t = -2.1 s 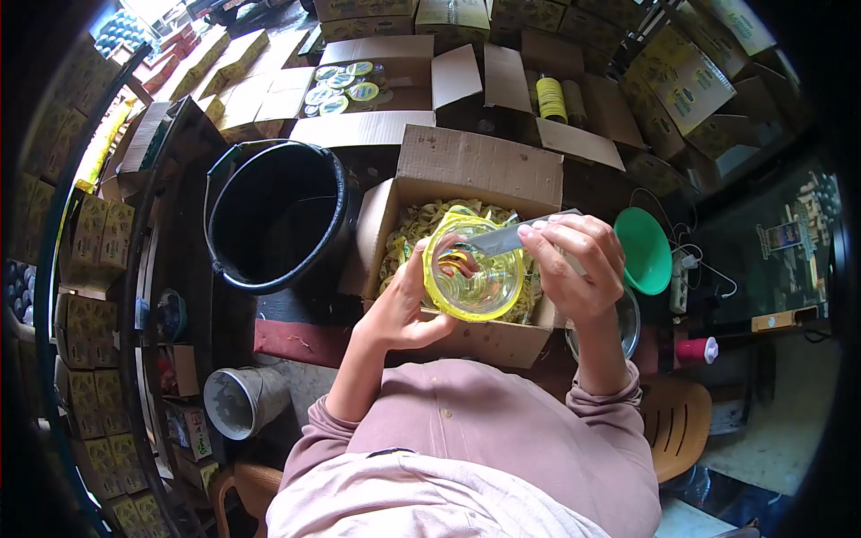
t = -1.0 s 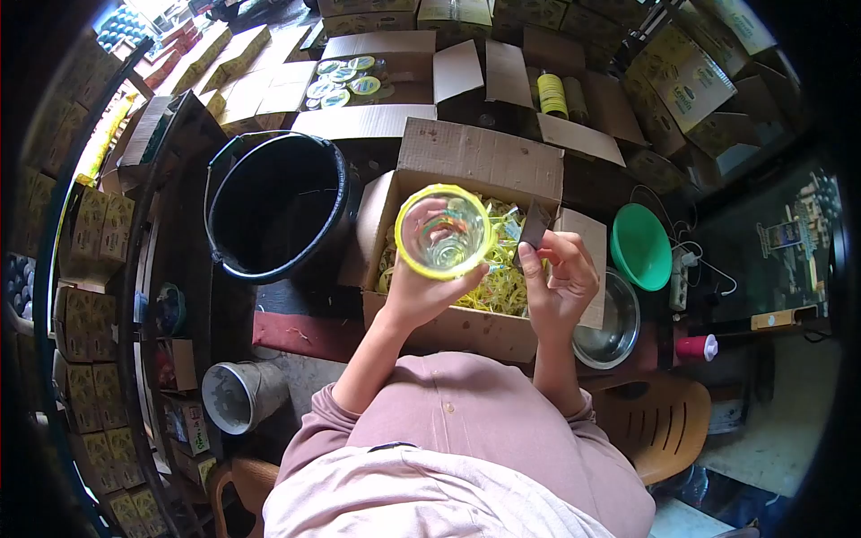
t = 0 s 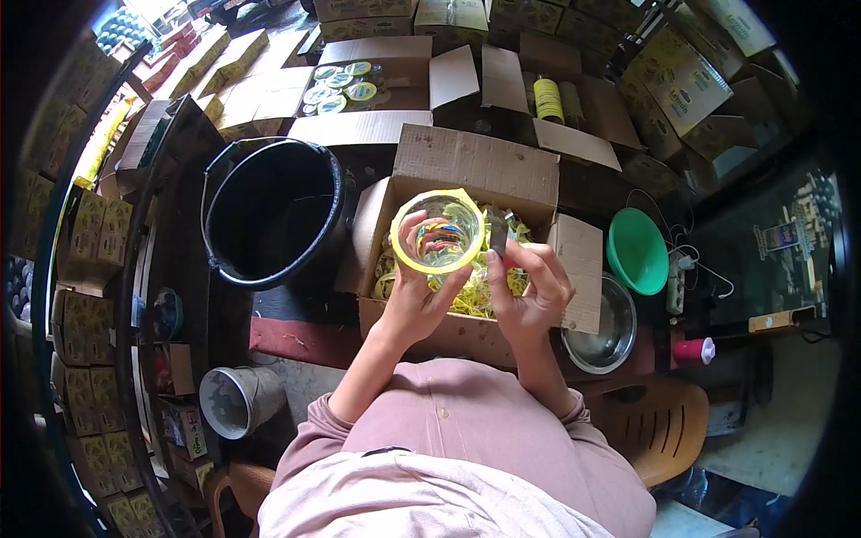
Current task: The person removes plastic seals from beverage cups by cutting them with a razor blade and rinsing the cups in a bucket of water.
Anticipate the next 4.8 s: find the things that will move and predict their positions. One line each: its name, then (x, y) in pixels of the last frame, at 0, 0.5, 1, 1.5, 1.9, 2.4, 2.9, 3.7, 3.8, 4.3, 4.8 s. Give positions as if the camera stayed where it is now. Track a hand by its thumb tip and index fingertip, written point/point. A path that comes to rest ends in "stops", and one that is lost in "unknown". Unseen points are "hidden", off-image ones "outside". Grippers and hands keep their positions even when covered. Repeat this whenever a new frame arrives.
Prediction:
clear plastic cup with yellow rim: (437, 233) (446, 232) (456, 238) (461, 247) (454, 238) (460, 249) (464, 256) (463, 256) (461, 255) (469, 264) (470, 269)
flat metal cutter blade: (498, 238) (499, 227) (504, 216) (509, 211) (512, 237) (511, 232) (511, 228) (513, 233) (512, 239) (512, 240) (518, 244)
left hand: (469, 271)/(424, 213) (468, 267)/(433, 210) (468, 274)/(441, 213) (478, 289)/(454, 220) (477, 279)/(449, 214) (473, 289)/(457, 225) (468, 296)/(462, 234) (472, 298)/(459, 227) (471, 298)/(456, 227) (474, 307)/(466, 235) (481, 313)/(474, 239)
right hand: (494, 257)/(502, 242) (492, 246)/(498, 230) (499, 240)/(505, 220) (504, 237)/(511, 219) (501, 265)/(514, 252) (503, 265)/(512, 248) (505, 258)/(514, 244) (511, 262)/(518, 249) (510, 265)/(517, 252) stops

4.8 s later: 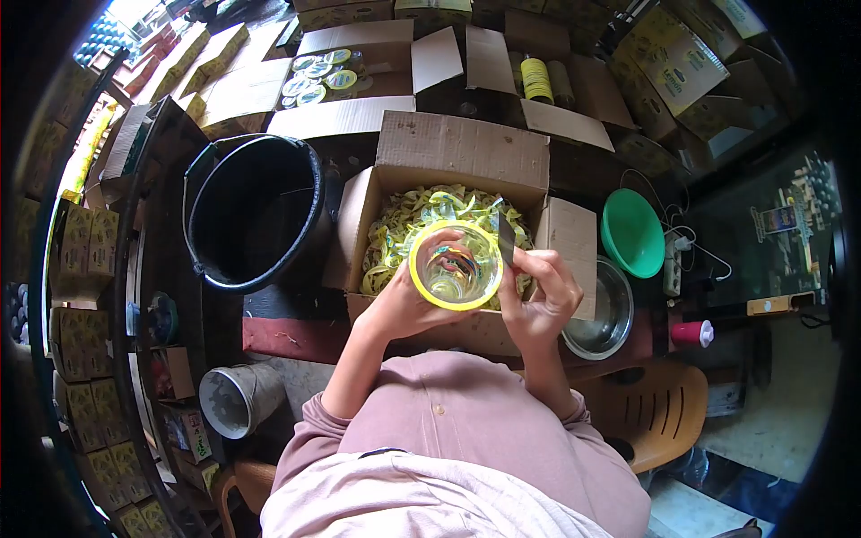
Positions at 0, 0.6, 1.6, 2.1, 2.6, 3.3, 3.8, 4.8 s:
clear plastic cup with yellow rim: (456, 265) (444, 258) (452, 260) (457, 267) (455, 265) (455, 260) (460, 272) (434, 267)
flat metal cutter blade: (506, 238) (494, 239) (501, 233) (508, 245) (509, 251) (510, 249) (508, 241) (481, 246)
left hand: (470, 310)/(458, 234) (456, 299)/(426, 227) (461, 296)/(433, 231) (465, 305)/(447, 239) (467, 302)/(443, 237) (467, 302)/(441, 234) (469, 312)/(453, 242) (456, 307)/(431, 234)
right hand: (503, 266)/(508, 251) (493, 269)/(499, 255) (497, 264)/(505, 250) (500, 274)/(508, 261) (498, 278)/(508, 269) (499, 279)/(509, 267) (504, 271)/(511, 257) (481, 276)/(486, 265)

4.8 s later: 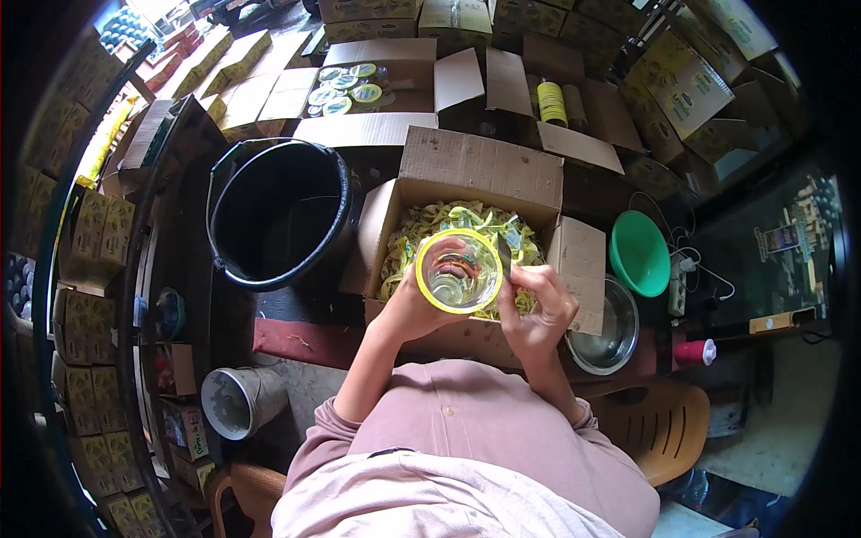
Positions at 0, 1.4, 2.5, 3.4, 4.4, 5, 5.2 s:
clear plastic cup with yellow rim: (459, 272) (475, 272) (472, 274) (479, 280) (479, 272) (479, 286) (477, 292)
flat metal cutter blade: (504, 253) (522, 251) (519, 261) (529, 261) (526, 256) (521, 259) (516, 266)
left hand: (477, 310)/(458, 241) (480, 310)/(473, 245) (489, 315)/(475, 247) (498, 320)/(480, 253) (488, 308)/(478, 251) (486, 323)/(490, 269) (479, 329)/(490, 276)
right hand: (503, 280)/(509, 269) (518, 278)/(526, 267) (517, 289)/(524, 283) (521, 288)/(530, 274) stops

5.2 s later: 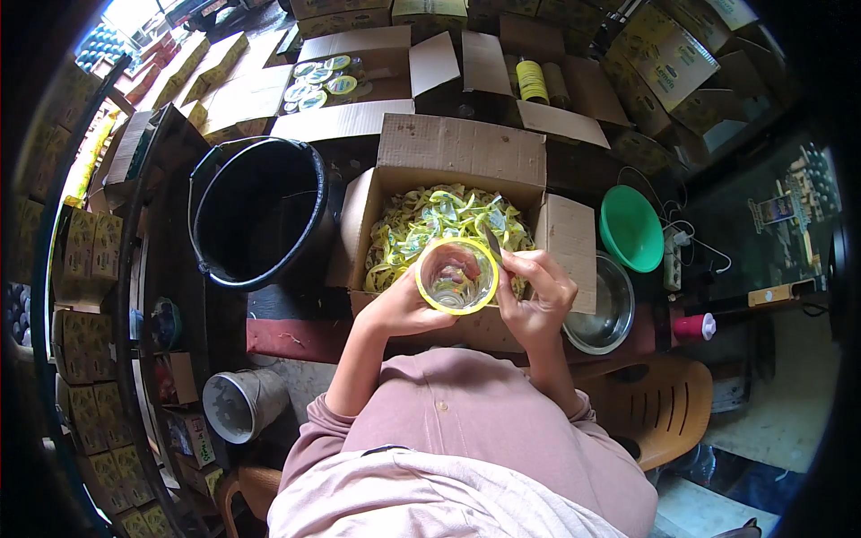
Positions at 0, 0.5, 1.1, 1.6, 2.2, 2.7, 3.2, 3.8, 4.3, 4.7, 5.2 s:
clear plastic cup with yellow rim: (456, 276) (450, 267) (464, 279) (454, 255) (459, 266) (456, 268) (464, 283) (454, 251) (460, 256) stops
left hand: (461, 314)/(468, 258) (473, 304)/(465, 246) (475, 316)/(470, 250) (478, 290)/(455, 224) (476, 302)/(458, 234) (482, 309)/(462, 236) (477, 318)/(474, 254) (480, 285)/(460, 223) (481, 289)/(456, 227) (475, 287)/(452, 224) (479, 296)/(456, 227)

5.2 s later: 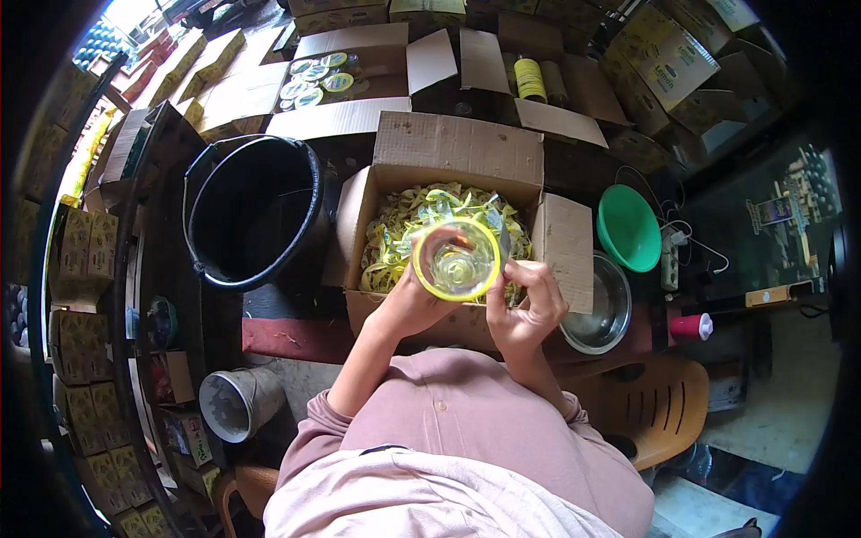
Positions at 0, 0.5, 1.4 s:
clear plastic cup with yellow rim: (456, 260) (457, 259) (467, 277)
left hand: (476, 297)/(452, 228) (478, 297)/(458, 229) (475, 312)/(471, 250)

